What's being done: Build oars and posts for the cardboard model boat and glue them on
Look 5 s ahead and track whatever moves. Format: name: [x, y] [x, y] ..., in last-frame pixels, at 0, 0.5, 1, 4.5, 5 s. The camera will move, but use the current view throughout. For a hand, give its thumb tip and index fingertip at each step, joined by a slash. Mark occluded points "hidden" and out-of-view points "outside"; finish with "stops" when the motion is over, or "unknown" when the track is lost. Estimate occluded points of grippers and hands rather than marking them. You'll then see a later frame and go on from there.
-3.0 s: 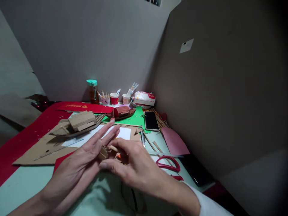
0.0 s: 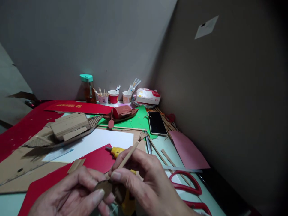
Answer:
right hand: [106, 178]/[114, 178] [100, 180]/[111, 178] [100, 199]/[115, 172] [113, 121]/[119, 121] [122, 118]/[124, 117]

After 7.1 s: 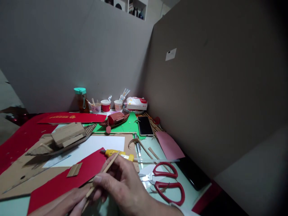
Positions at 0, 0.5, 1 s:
wooden stick: [105, 170] [94, 210] [106, 171]
right hand: [86, 179]/[98, 175] outside [103, 167]/[106, 169]

